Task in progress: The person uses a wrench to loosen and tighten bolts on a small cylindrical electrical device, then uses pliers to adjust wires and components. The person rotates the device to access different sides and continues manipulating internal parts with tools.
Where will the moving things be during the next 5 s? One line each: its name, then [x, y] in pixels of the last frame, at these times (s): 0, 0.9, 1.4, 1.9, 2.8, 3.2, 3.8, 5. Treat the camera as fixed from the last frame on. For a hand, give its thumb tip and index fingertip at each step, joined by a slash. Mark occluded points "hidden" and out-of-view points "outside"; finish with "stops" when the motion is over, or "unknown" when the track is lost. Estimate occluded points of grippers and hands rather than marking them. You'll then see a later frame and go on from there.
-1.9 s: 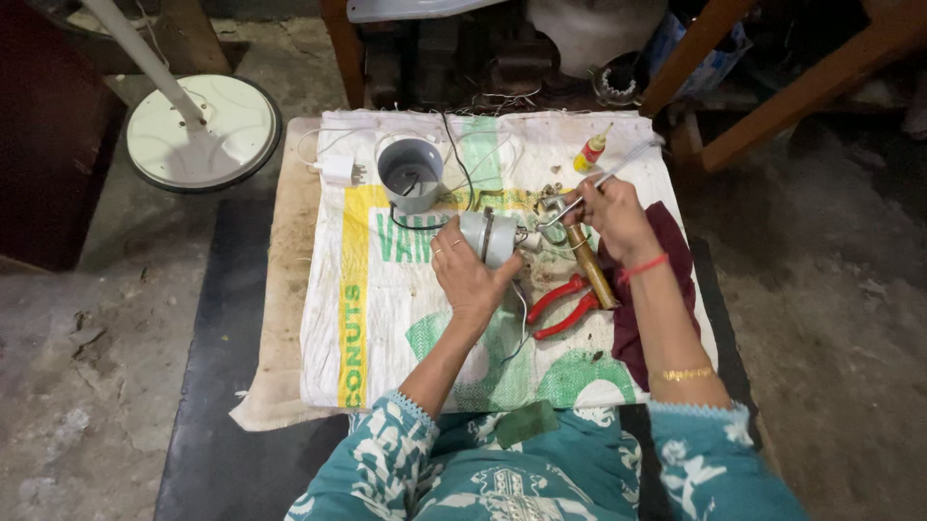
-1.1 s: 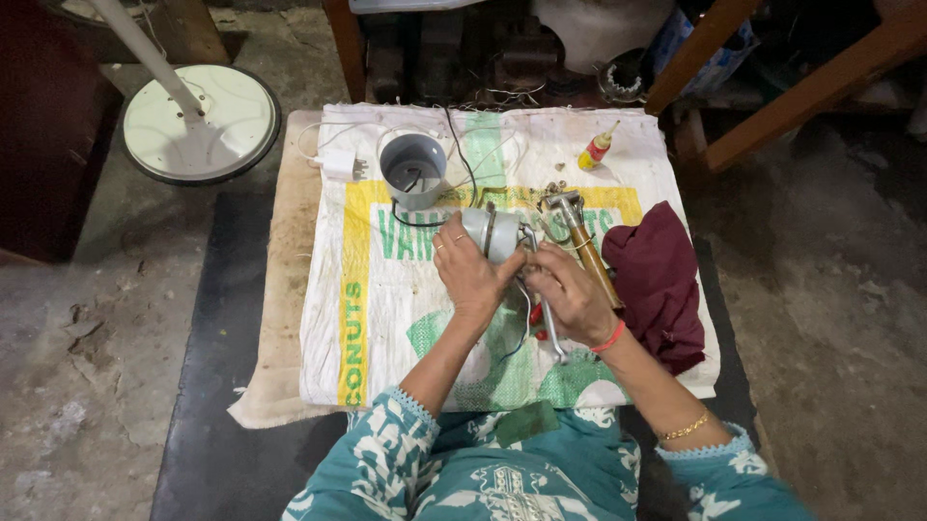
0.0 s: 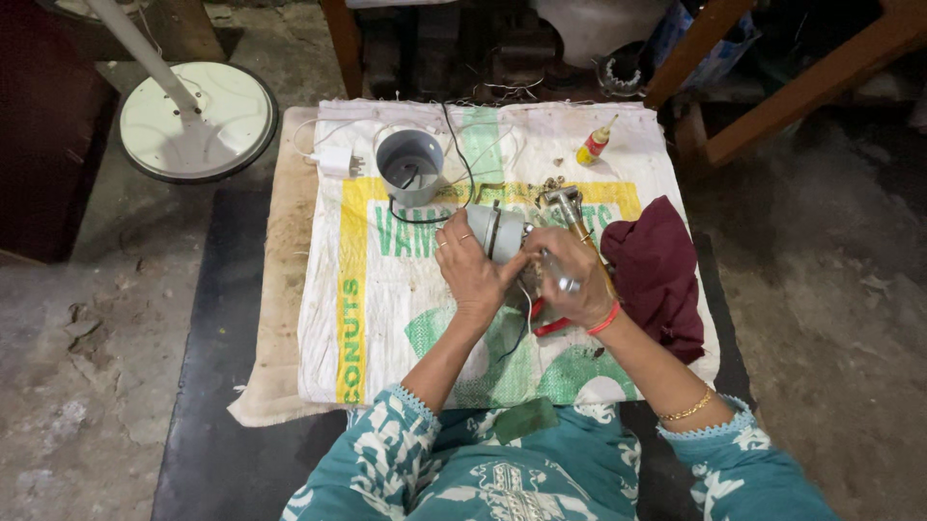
grey cylindrical electric motor with wires: [494, 233] [479, 239] [475, 254] [469, 289] [479, 288] [482, 257] [497, 240] [500, 236]
silver ring wrench: [552, 268] [608, 205] [581, 224] [577, 226] [529, 271] [565, 268] [562, 289] [635, 214]
left hand: [533, 251]/[463, 209] [507, 264]/[444, 214] [489, 280]/[445, 215] [491, 302]/[475, 236] [481, 318]/[487, 238] [502, 282]/[445, 212] [524, 259]/[488, 221] [537, 244]/[470, 212]
right hand: [546, 259]/[535, 247] [599, 204]/[591, 215] [567, 234]/[575, 242] [565, 239]/[572, 236] [530, 285]/[527, 290] [557, 283]/[552, 296] [559, 281]/[546, 285] [617, 222]/[606, 226]

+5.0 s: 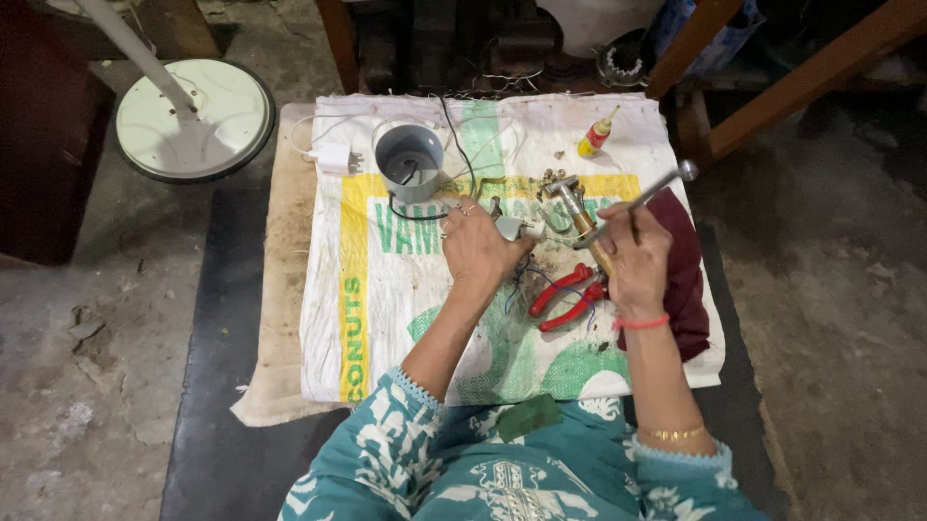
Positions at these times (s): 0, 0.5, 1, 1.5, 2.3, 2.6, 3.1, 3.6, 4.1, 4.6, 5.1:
grey cylindrical electric motor with wires: [497, 230] [496, 230] [496, 230] [495, 229] [496, 228] [496, 227] [496, 225] [498, 226] [499, 230] [500, 228] [501, 255]
silver ring wrench: [632, 207] [591, 193] [546, 207] [543, 157] [572, 214] [555, 226] [537, 236] [548, 152] [547, 170] [546, 178] [578, 255]
left hand: [533, 238]/[466, 207] [528, 242]/[473, 224] [524, 240]/[476, 225] [514, 242]/[472, 221] [524, 235]/[472, 220] [524, 236]/[475, 223] [525, 235]/[474, 224] [518, 241]/[476, 220] [519, 243]/[478, 224] [521, 241]/[485, 227] [551, 223]/[493, 230]
right hand: [613, 215]/[602, 219] [575, 198]/[569, 208] [535, 217]/[535, 219] [533, 151]/[533, 169] [555, 215]/[555, 223] [546, 229]/[539, 231] [535, 243]/[526, 231] [536, 156]/[538, 174] [540, 159]/[542, 176] [540, 165]/[540, 182] [582, 222]/[575, 234]

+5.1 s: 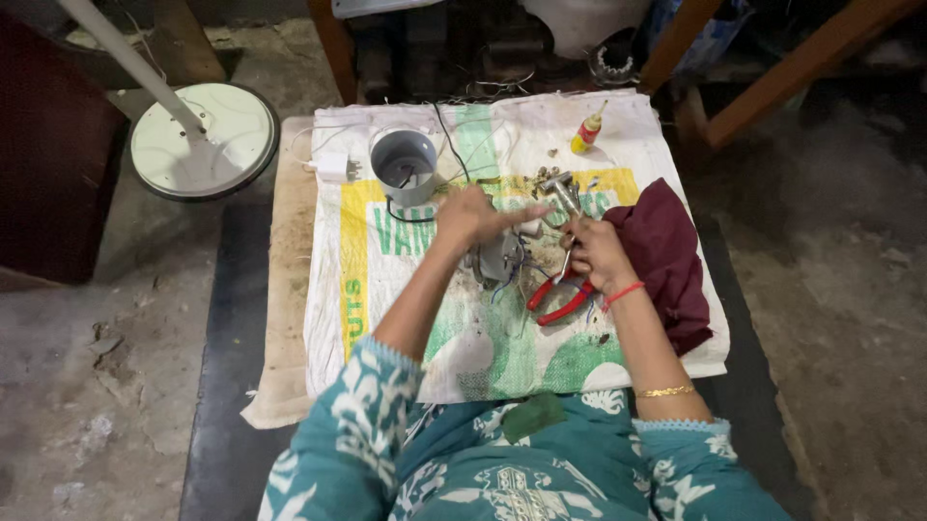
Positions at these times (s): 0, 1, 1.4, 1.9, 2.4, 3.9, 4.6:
grey cylindrical electric motor with wires: [492, 253] [484, 223] [483, 231] [490, 216] [492, 223] [492, 227] [483, 222]
silver ring wrench: [571, 250] [596, 230] [685, 198] [617, 190] [580, 193] [554, 162] [586, 148]
left hand: [538, 219]/[485, 229] [487, 231]/[436, 151] [512, 249]/[440, 192] [518, 235]/[471, 206] [519, 237]/[458, 205] [517, 242]/[468, 217] [512, 237]/[465, 219]
right hand: [572, 217]/[566, 230] [602, 222]/[589, 230] [671, 192]/[656, 204] [598, 186]/[589, 198] [566, 196]/[561, 207] [543, 157]/[541, 176] [584, 136]/[573, 153]

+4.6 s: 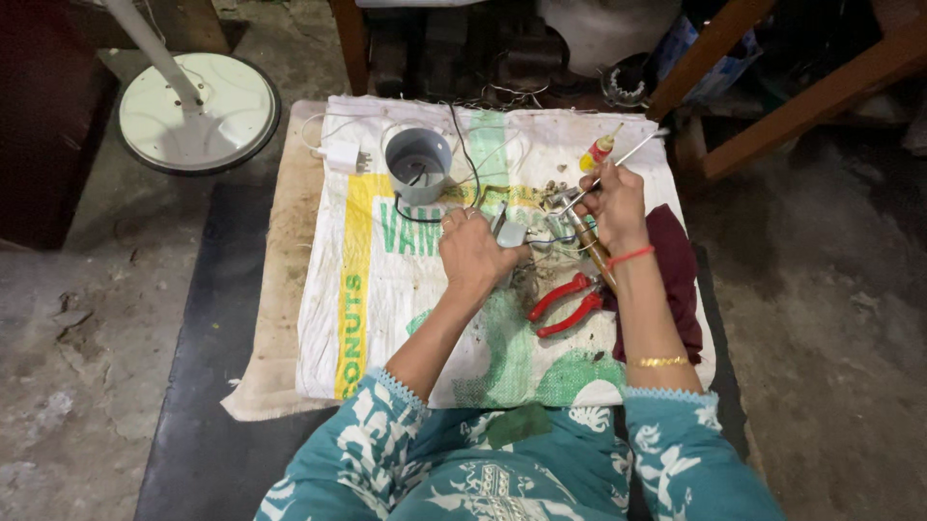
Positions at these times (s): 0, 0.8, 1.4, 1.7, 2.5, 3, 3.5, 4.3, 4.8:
grey cylindrical electric motor with wires: [498, 233] [503, 235] [503, 236] [503, 235] [496, 235] [497, 239] [498, 239] [499, 258] [490, 258]
silver ring wrench: [608, 172] [560, 262] [568, 184] [565, 173] [597, 196] [554, 265] [548, 237] [626, 237] [617, 252]
left hand: [526, 252]/[480, 228] [529, 252]/[481, 227] [527, 252]/[481, 226] [528, 255]/[483, 228] [522, 255]/[478, 230] [522, 254]/[477, 232] [526, 257]/[480, 234] [555, 220]/[498, 236] [526, 241]/[500, 232]
right hand: [608, 160]/[594, 176] [554, 258]/[545, 254] [555, 188]/[551, 197] [560, 167]/[554, 185] [588, 195]/[573, 211] [555, 265]/[540, 255] [539, 234]/[533, 242] [631, 226]/[612, 239] [608, 247]/[593, 259]

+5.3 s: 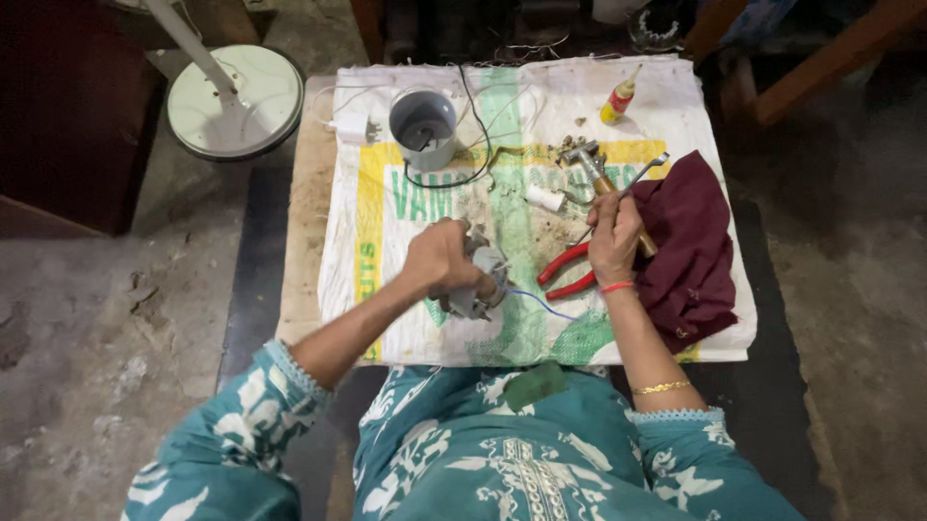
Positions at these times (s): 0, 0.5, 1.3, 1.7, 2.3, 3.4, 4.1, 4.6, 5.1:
grey cylindrical electric motor with wires: [472, 279] [494, 217] [488, 198] [497, 203] [500, 202] [498, 197] [491, 197] [502, 216] [497, 213]
silver ring wrench: [620, 197] [636, 177] [586, 201] [550, 241] [727, 138] [577, 155] [551, 189] [561, 148] [569, 158]
left hand: [480, 287]/[461, 263] [518, 243]/[472, 182] [514, 220]/[460, 162] [522, 237]/[473, 167] [528, 236]/[473, 162] [526, 224]/[457, 166] [521, 222]/[448, 172] [527, 248]/[474, 186] [524, 241]/[467, 185]
right hand: [610, 195]/[597, 208] [627, 174]/[613, 191] [555, 201]/[569, 189] [536, 240]/[546, 229] [767, 128]/[730, 115] [592, 151]/[574, 165] [561, 207]/[539, 204] [575, 103]/[565, 130] [567, 162]/[562, 173]

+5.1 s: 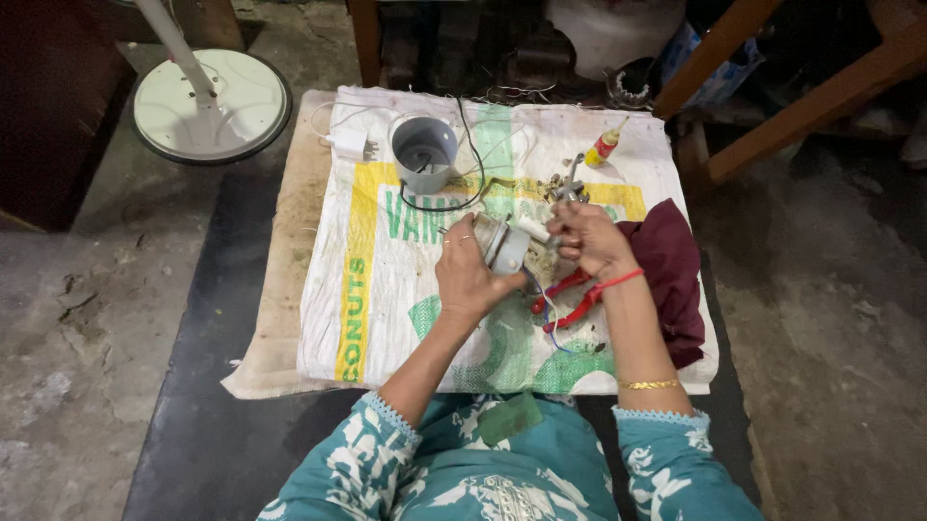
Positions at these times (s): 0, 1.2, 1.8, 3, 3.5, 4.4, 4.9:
silver ring wrench: [566, 200] [594, 248] [592, 242] [564, 215] [566, 210] [591, 261] [560, 297]
right hand: [565, 203]/[558, 213] [562, 240]/[561, 238] [556, 241]/[560, 239] [547, 217]/[545, 229] [556, 211]/[554, 218] [555, 253]/[556, 249] [532, 272]/[539, 271]

